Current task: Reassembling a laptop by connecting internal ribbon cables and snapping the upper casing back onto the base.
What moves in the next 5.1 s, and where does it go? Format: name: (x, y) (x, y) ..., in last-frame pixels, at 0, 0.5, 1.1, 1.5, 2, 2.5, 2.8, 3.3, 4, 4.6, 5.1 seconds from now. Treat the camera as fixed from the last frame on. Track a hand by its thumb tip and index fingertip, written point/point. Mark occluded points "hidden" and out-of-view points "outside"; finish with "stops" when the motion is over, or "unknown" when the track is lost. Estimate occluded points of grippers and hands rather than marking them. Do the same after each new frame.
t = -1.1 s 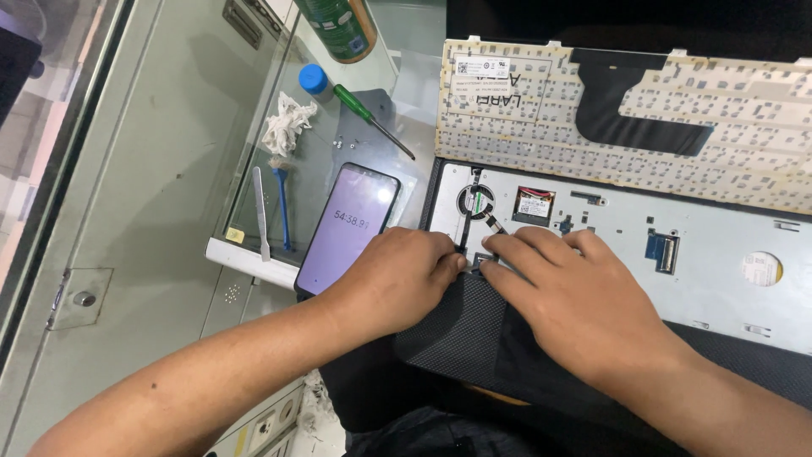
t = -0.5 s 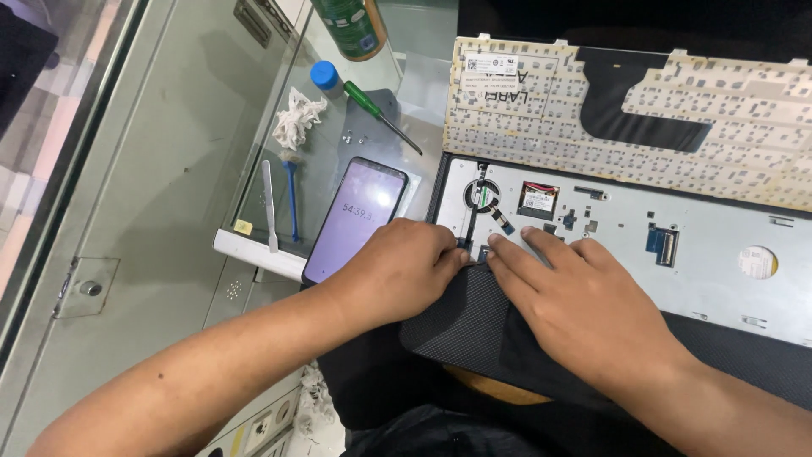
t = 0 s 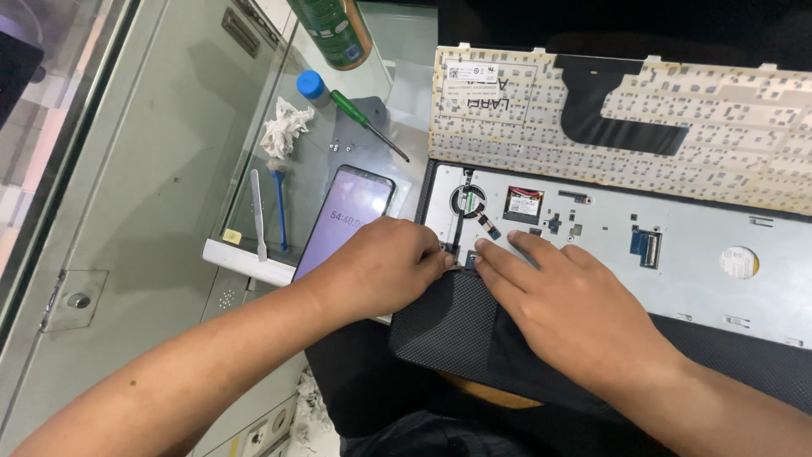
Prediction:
left hand: (449, 257)/(420, 277) (455, 260)/(423, 281) (453, 256)/(435, 282) (454, 256)/(433, 283) (453, 260)/(427, 281) (446, 261)/(433, 282) (447, 262)/(442, 278) (448, 261)/(440, 280) (440, 266)/(429, 283) (449, 268)/(438, 273) (453, 267)/(449, 271)
right hand: (516, 294)/(483, 263) (518, 292)/(484, 262) (523, 302)/(482, 267) (523, 310)/(484, 266) (527, 312)/(484, 266) (532, 308)/(485, 267) (550, 292)/(490, 256) (540, 287)/(483, 260) stops

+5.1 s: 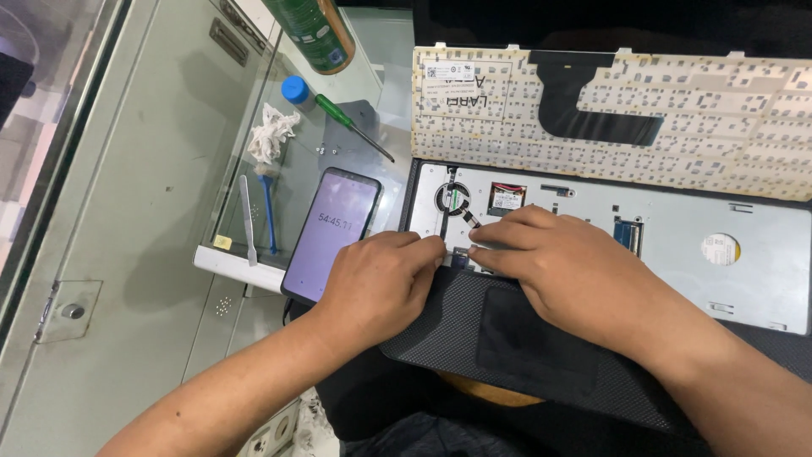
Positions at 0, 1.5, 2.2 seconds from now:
left hand: (429, 260)/(426, 265) (414, 358)/(437, 333) (481, 399)/(495, 360)
right hand: (518, 271)/(471, 255) (550, 360)/(510, 292) outside

